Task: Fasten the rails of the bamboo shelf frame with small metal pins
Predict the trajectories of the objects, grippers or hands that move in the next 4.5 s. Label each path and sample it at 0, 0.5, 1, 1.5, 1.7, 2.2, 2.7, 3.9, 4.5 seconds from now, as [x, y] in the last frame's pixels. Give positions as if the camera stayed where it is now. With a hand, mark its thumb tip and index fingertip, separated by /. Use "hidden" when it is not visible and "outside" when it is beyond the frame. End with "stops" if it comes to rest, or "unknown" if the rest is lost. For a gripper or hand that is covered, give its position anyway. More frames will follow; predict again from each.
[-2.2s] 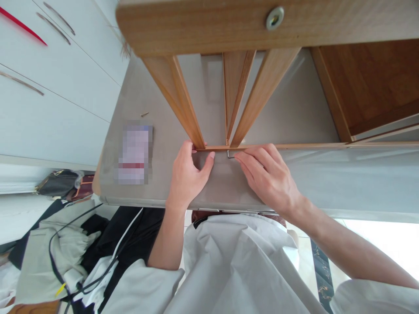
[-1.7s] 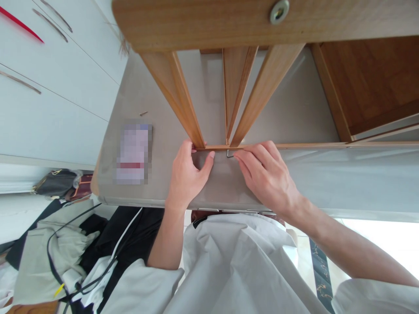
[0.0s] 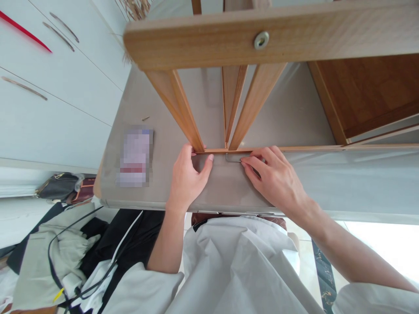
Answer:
bamboo shelf frame: [270, 77] [273, 75] [267, 74] [273, 75] [274, 75] [272, 76] [273, 75] outside outside
L-shaped metal hex key: [234, 160] [232, 160] [233, 160] [231, 160] [231, 159] [230, 160] [230, 159] [271, 177] [394, 190]
left hand: [210, 157]/[204, 147] [210, 157]/[204, 147] [210, 157]/[204, 148] [210, 157]/[203, 147] [209, 157]/[203, 147] [209, 156]/[203, 147] [210, 156]/[204, 147] [211, 155]/[199, 143] [146, 131]/[153, 112]
right hand: [249, 163]/[243, 164] [245, 162]/[240, 165] [246, 163]/[239, 164] [249, 163]/[238, 163] [247, 162]/[238, 162] [245, 163]/[236, 163] [249, 163]/[235, 163] [291, 180]/[284, 186] outside/[385, 196]

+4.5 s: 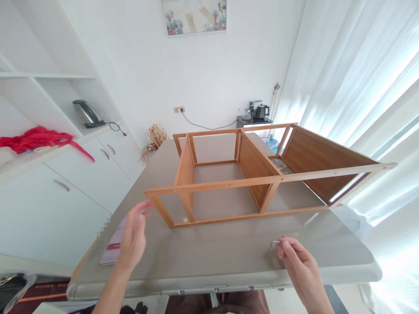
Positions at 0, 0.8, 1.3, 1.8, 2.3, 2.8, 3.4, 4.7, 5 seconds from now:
bamboo shelf frame: [255, 173] [255, 173] [253, 171] [248, 170] [244, 170] [248, 167] [255, 164] [248, 167] [255, 162]
left hand: [142, 216]/[148, 205] [185, 138]/[179, 143] [193, 156]/[190, 156] [189, 149]/[183, 145] [262, 174]/[252, 163] [269, 182]/[266, 177] stops
right hand: [282, 243]/[280, 250] [380, 166]/[377, 163] [325, 151]/[330, 146] [316, 156]/[320, 152] stops

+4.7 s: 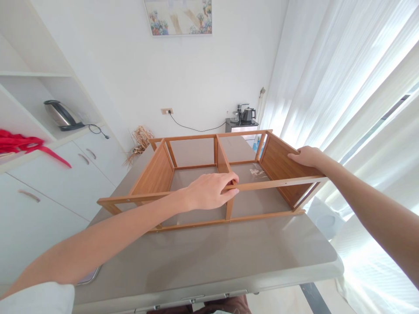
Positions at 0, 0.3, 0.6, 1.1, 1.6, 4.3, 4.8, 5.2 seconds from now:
bamboo shelf frame: [224, 174] [223, 173] [224, 173] [224, 174] [223, 175] [204, 177] [182, 186] [177, 182]
left hand: [237, 191]/[236, 187] [237, 191]/[236, 187] [238, 189]/[236, 185] [237, 193]/[236, 185] [236, 193]/[237, 186] [160, 139]/[159, 133] [218, 269]/[221, 221] [188, 229]/[188, 216]

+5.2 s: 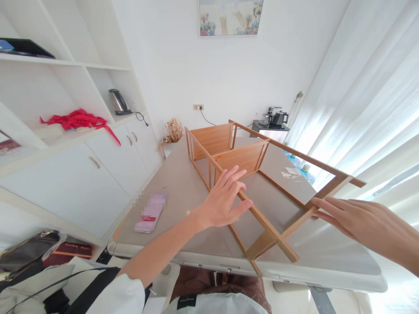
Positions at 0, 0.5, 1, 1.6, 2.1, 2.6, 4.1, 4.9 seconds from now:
bamboo shelf frame: [239, 166] [238, 167] [239, 166] [249, 168] [256, 171] [258, 171] [243, 167] [253, 178]
left hand: [250, 203]/[246, 195] [207, 165]/[205, 151] [209, 162]/[203, 160] [213, 148]/[215, 142] [180, 142]/[178, 143] [176, 182]/[175, 179] unknown

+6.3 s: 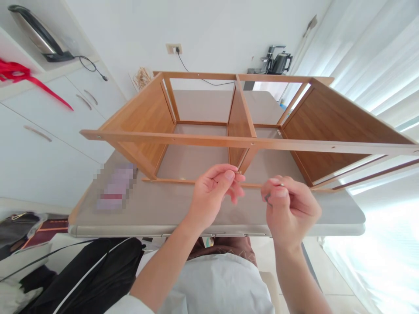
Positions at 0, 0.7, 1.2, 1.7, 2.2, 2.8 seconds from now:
L-shaped metal hex key: [268, 198] [256, 182] [258, 187] [260, 188] [266, 175] [257, 180]
small metal screw: [238, 173] [244, 174] [247, 177] [248, 178] [254, 156] [250, 153]
left hand: [234, 171]/[238, 172] [240, 173]/[244, 176] [243, 173]/[248, 179] [244, 172]/[249, 183] [256, 154]/[266, 165] [253, 156]/[262, 169]
right hand: [273, 187]/[268, 185] [265, 191]/[270, 190] [267, 193]/[270, 192] [268, 193]/[269, 193] [273, 188]/[282, 183] [273, 192]/[268, 185]

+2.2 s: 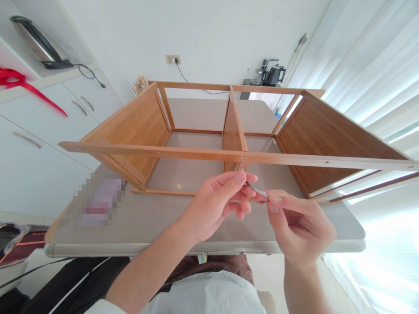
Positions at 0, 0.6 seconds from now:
L-shaped metal hex key: [258, 192] [248, 198]
right hand: [266, 206]/[274, 203] [266, 211]/[259, 205]

